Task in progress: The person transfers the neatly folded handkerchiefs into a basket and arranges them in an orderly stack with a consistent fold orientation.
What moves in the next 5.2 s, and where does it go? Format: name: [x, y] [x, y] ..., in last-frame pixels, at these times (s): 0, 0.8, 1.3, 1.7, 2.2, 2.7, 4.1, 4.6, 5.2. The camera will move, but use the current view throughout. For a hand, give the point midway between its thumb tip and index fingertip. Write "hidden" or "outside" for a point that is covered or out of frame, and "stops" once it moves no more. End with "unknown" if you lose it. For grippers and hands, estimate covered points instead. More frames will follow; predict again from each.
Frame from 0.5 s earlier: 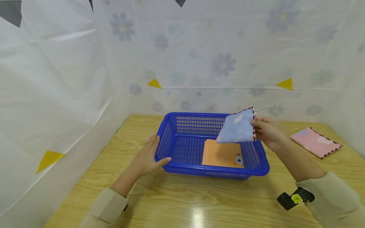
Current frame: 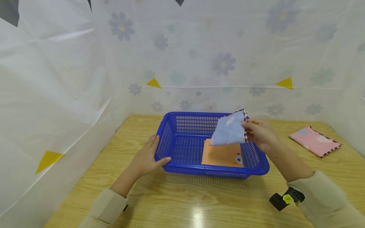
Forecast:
light blue folded handkerchief with striped trim: [229, 130] [218, 134] [207, 137] [202, 140] [197, 142] [192, 143] [183, 148] [182, 149] [184, 152]
right hand: [242, 123] [229, 126] [220, 130] [214, 132] [209, 135] [204, 134] [192, 140] [191, 144] [196, 144]

